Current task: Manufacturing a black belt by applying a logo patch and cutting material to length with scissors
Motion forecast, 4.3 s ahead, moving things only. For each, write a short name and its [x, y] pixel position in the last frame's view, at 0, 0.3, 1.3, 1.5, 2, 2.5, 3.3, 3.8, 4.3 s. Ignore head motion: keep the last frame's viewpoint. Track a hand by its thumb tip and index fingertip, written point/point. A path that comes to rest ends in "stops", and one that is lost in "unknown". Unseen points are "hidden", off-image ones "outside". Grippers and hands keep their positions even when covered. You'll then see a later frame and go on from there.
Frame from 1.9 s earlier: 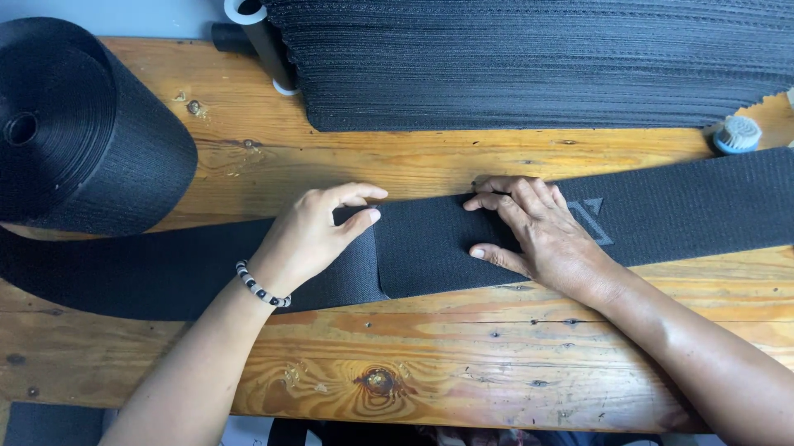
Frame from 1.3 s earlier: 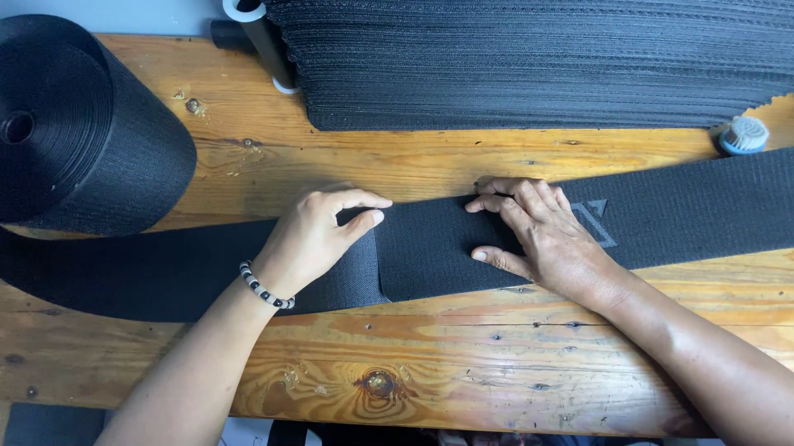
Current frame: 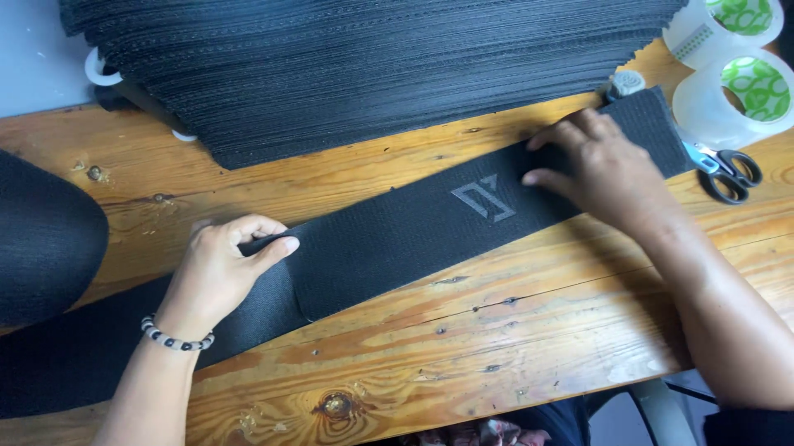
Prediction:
small blue brush: [627, 85] [627, 85] [702, 72] stops
black-handled scissors: [725, 170] [728, 175] [737, 188] [750, 188] [769, 188] stops
clear tape roll with green core: [737, 99] [737, 99] [793, 82] stops
right hand: [529, 184]/[537, 146] [618, 149]/[629, 111] [709, 129]/[734, 119] [711, 118]/[739, 104] [661, 120]/[681, 149] [664, 126]/[674, 143] [662, 117]/[682, 145] [660, 117]/[687, 145] [667, 119]/[677, 132]

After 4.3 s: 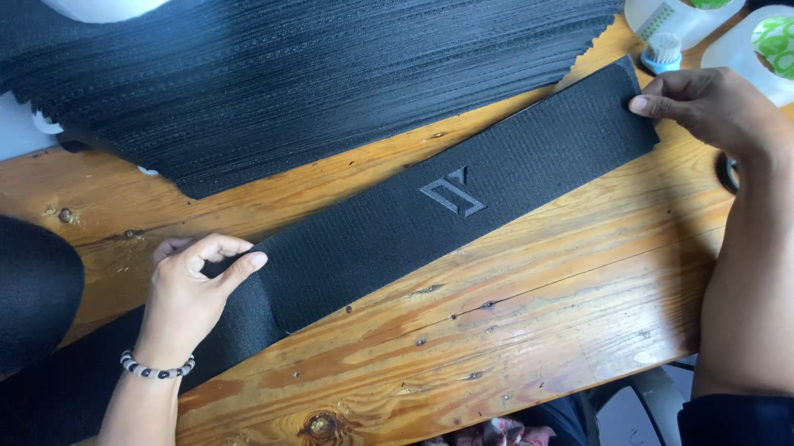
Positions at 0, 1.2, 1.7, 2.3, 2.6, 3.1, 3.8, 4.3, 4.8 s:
right hand: [634, 102]/[645, 114] [664, 80]/[648, 100] [662, 112]/[654, 112] [669, 114]/[676, 124] [661, 118]/[666, 122] [652, 125]/[652, 128] [644, 111]/[661, 124] [643, 113]/[660, 135] [649, 106]/[665, 128]

